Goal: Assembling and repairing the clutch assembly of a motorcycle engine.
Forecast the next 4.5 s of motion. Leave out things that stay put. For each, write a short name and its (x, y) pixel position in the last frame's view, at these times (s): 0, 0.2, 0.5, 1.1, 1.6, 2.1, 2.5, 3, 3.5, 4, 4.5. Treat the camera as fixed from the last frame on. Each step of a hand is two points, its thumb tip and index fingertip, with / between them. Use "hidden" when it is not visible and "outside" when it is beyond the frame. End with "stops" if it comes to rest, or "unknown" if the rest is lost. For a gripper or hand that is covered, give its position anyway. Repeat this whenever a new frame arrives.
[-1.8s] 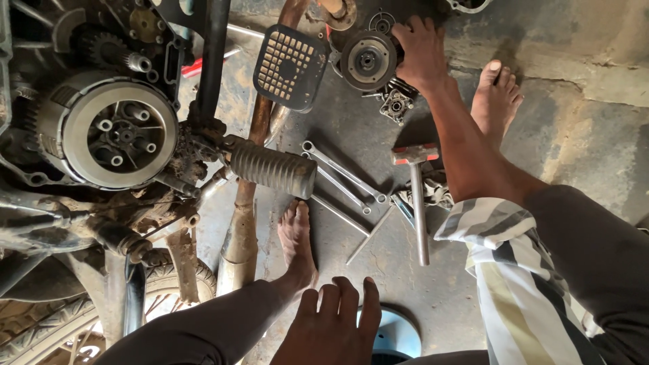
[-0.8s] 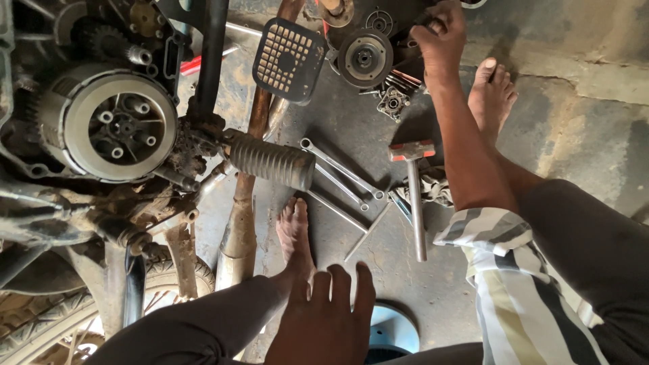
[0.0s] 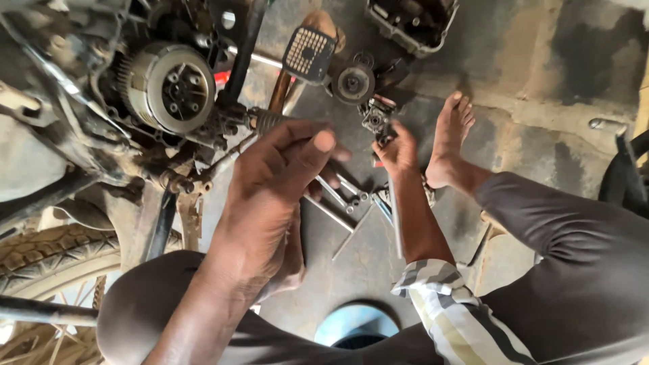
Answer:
bunch of dark clutch coil springs: (384, 136) hidden hidden hidden (357, 102) outside (167, 30) (216, 68) (224, 85) (197, 99) (189, 92)
left hand: (330, 139)/(338, 134) (326, 131)/(341, 128) (317, 107)/(331, 104) (317, 57)/(333, 61) (307, 23)/(323, 19) (218, 43)/(269, 39) (117, 65)/(182, 49) (90, 74)/(110, 61) (62, 78)/(62, 74) (199, 140)/(198, 133) (188, 138)/(184, 139)
right hand: (397, 123)/(396, 122) (343, 139)/(347, 133) (325, 139)/(328, 130) (332, 132)/(334, 117) (349, 115)/(354, 106) (286, 15)/outside (168, 53)/(199, 6) (202, 80)/(221, 63) (210, 99)/(214, 79) (192, 94)/(185, 81) (189, 98)/(184, 75)

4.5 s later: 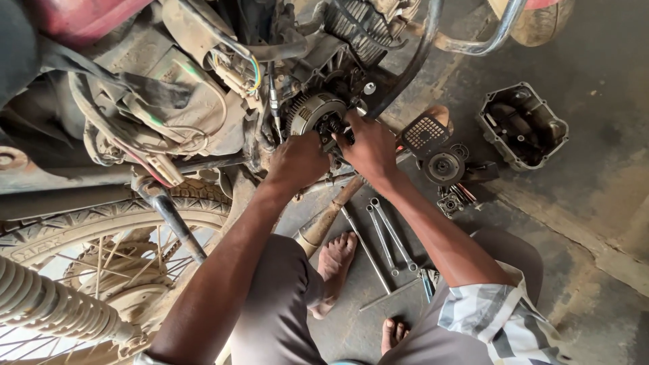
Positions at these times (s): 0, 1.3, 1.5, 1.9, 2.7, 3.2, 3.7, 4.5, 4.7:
bunch of dark clutch coil springs: (341, 129) (352, 131) (346, 127) (352, 142) (345, 127) (340, 139) (340, 138) (349, 125) (358, 123)
left hand: (322, 157)/(317, 156) (321, 144)/(317, 141) (312, 139)/(307, 140) (314, 134)/(312, 131) (318, 116)/(317, 106) (320, 114)/(320, 94) stops
right hand: (339, 132)/(345, 118) (342, 135)/(349, 122) (345, 126)/(346, 129) (347, 126)/(344, 126) (330, 134)/(335, 121) (329, 142)/(331, 126) (328, 140)/(329, 128) (350, 131)/(351, 119) (347, 133)/(351, 115)

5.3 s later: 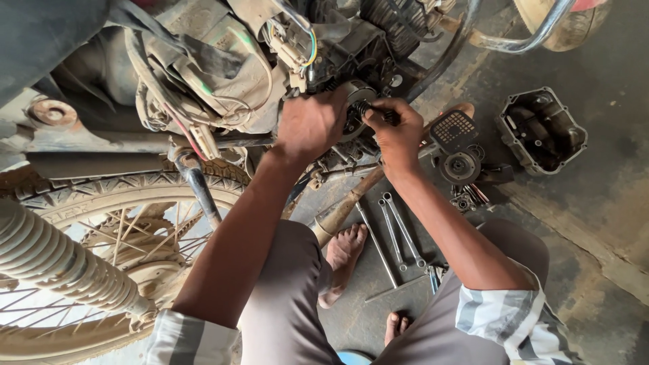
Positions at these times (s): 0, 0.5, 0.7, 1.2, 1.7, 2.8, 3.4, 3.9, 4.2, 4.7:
bunch of dark clutch coil springs: (378, 114) (377, 117) (376, 116) (377, 122) (376, 121) (368, 130) (367, 134) (367, 134) (377, 127) (374, 121)
left hand: (347, 101)/(342, 96) (343, 105)/(343, 88) (344, 105)/(344, 89) (343, 105)/(342, 89) (344, 104)/(340, 91) (344, 104)/(325, 125) (347, 100)/(333, 107) (354, 99)/(341, 104) (351, 106)/(334, 106) (335, 115)/(334, 114)
right hand: (365, 114)/(370, 105) (360, 116)/(365, 108) (366, 116)/(370, 108) (361, 118)/(369, 112) (363, 118)/(364, 107) (363, 134)/(363, 120) (360, 137)/(361, 127) (360, 135)/(364, 125) (365, 127)/(370, 115) (365, 117)/(366, 106)

